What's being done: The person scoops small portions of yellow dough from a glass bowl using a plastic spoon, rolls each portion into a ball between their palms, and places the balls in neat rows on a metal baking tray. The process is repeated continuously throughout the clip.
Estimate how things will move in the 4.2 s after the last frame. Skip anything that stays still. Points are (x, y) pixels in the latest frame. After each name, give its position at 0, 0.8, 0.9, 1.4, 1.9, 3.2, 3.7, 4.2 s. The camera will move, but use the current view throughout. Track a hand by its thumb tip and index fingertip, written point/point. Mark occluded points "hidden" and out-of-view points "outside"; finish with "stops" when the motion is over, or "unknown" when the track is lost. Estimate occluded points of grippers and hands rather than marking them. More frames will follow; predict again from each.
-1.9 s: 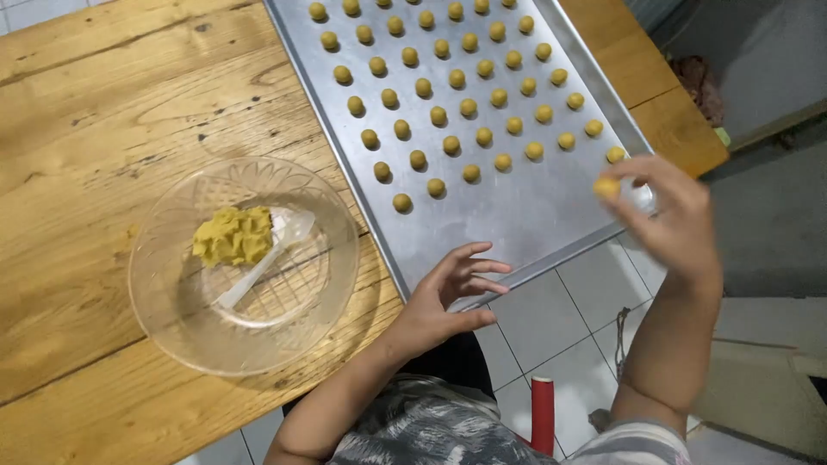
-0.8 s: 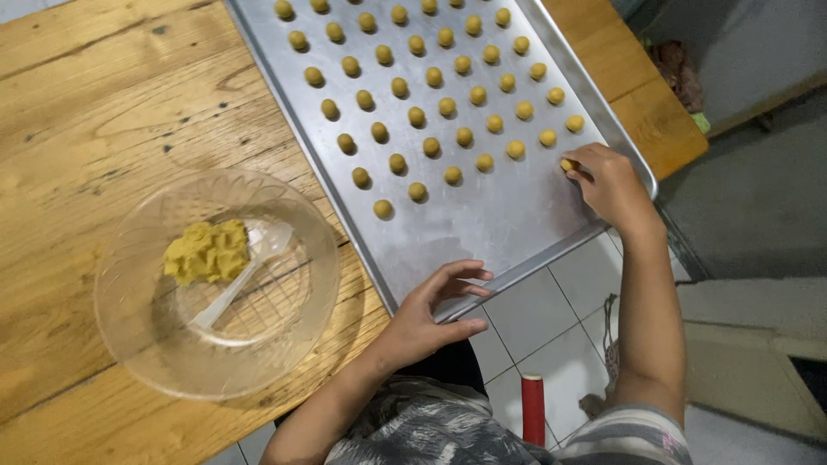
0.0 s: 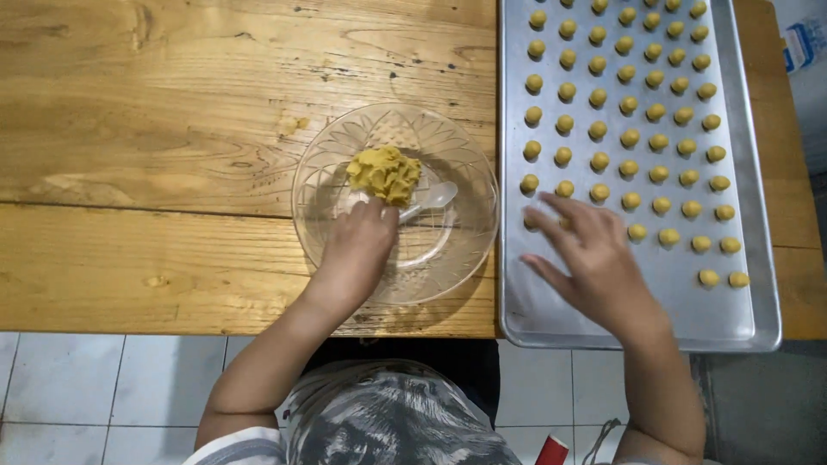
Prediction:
translucent plastic spoon: (413, 211) (398, 191) (399, 190) (402, 193) (401, 193) (395, 192) stops
small yellow dough portion: hidden hidden hidden hidden hidden hidden (429, 208) (456, 218)
left hand: (349, 243)/(386, 226) (391, 233)/(392, 202) (391, 232)/(391, 201) (392, 235)/(392, 203) (393, 231)/(393, 200) (387, 232)/(387, 199) stops
right hand: (522, 260)/(527, 211) (438, 188)/(410, 159) (430, 191)/(412, 165) (420, 187)/(413, 165) (419, 194)/(416, 162) (434, 172)/(421, 161) (442, 213)/(419, 203) (457, 220)/(436, 215)

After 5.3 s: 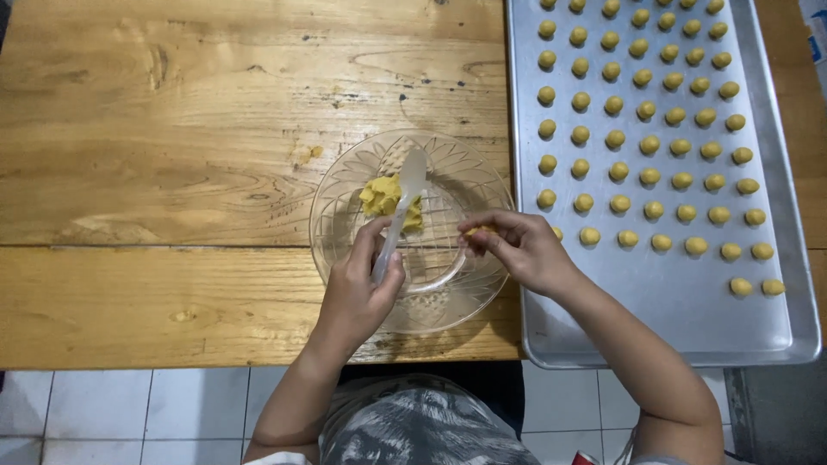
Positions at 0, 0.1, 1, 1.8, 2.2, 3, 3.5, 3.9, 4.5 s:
small yellow dough portion: (476, 232) (469, 236) hidden (471, 229) (467, 255) (473, 239) (475, 232) (476, 226) (468, 247)
right hand: (474, 232)/(459, 218) (462, 245)/(444, 216) (432, 224)/(432, 214) (459, 243)/(456, 235) (468, 258)/(446, 245) (458, 258)/(450, 235) (472, 236)/(459, 243) (469, 246)/(457, 212) (461, 260)/(445, 236)

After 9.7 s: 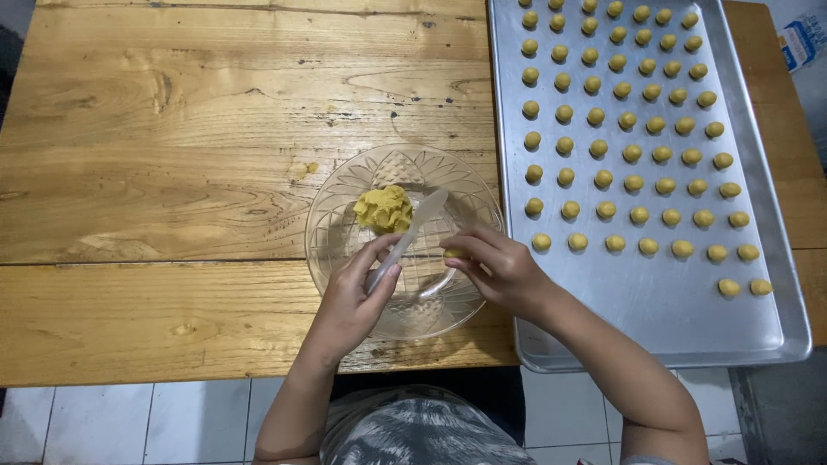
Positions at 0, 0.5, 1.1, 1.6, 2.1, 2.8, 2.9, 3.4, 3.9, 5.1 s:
translucent plastic spoon: (406, 240) (420, 254) (425, 269) (427, 269) (428, 273) (431, 272) (428, 265) (429, 267) (422, 260) (427, 266)
small yellow dough portion: (452, 254) (474, 242) (455, 247) (463, 246) (465, 248) (468, 247) (459, 240) (457, 245) (452, 232) (474, 224)
left hand: (397, 265)/(405, 235) (408, 279)/(420, 250) (409, 293)/(426, 269) (409, 296)/(426, 272) (414, 296)/(430, 271) (412, 297)/(428, 271) (409, 296)/(425, 270) (411, 296)/(424, 269) (408, 288)/(418, 262) (423, 290)/(416, 262)
right hand: (448, 257)/(438, 245) (467, 251)/(463, 220) (461, 248)/(454, 236) (463, 262)/(459, 206) (454, 257)/(449, 241) (459, 256)/(451, 233) (475, 257)/(458, 217) (466, 232)/(463, 227) (472, 222)/(461, 216) (471, 232)/(480, 217)

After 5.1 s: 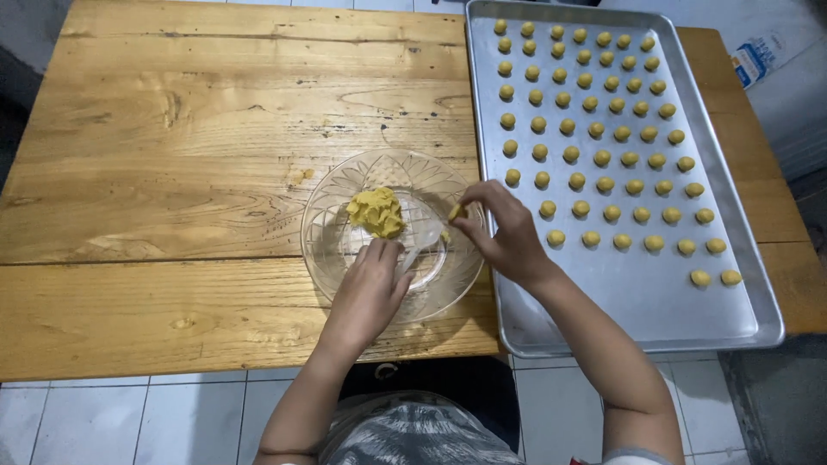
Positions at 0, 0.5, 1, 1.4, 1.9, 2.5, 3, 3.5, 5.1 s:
translucent plastic spoon: (413, 253) hidden hidden hidden (429, 212) hidden hidden hidden hidden
left hand: (411, 276)/(404, 251) (406, 258)/(420, 219) (353, 314)/(344, 221) (344, 279)/(349, 192) (309, 261)/(324, 208) (303, 281)/(328, 232) (317, 285)/(351, 242) (363, 246)/(409, 206) (352, 343)/(318, 255)
right hand: (453, 220)/(460, 204) (403, 294)/(408, 296) (358, 349)/(328, 262) (366, 336)/(322, 260) (366, 341)/(317, 266) (364, 339)/(309, 251) (373, 331)/(322, 248) (366, 351)/(315, 268) (352, 350)/(305, 261)

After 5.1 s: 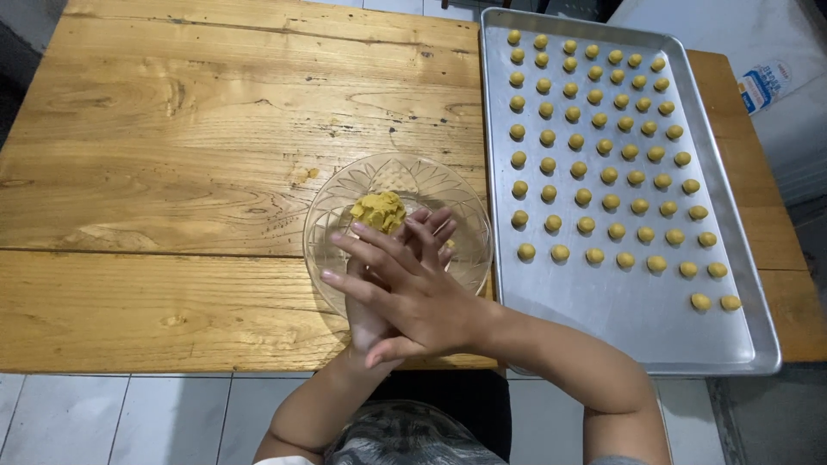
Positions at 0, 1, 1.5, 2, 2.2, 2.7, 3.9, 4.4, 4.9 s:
left hand: (362, 365)/(329, 269) (373, 255)/(418, 214) (381, 280)/(406, 228) (381, 226)/(436, 207) (380, 220)/(432, 203) (341, 246)/(378, 234) (346, 245)/(379, 235) (381, 221)/(421, 211) (372, 232)/(406, 207)
right hand: (363, 374)/(319, 278) (356, 390)/(314, 288) (353, 380)/(311, 294) (354, 390)/(311, 302) (365, 344)/(323, 269) (374, 345)/(338, 261) (369, 363)/(325, 287) (368, 370)/(320, 289) (391, 294)/(387, 263)

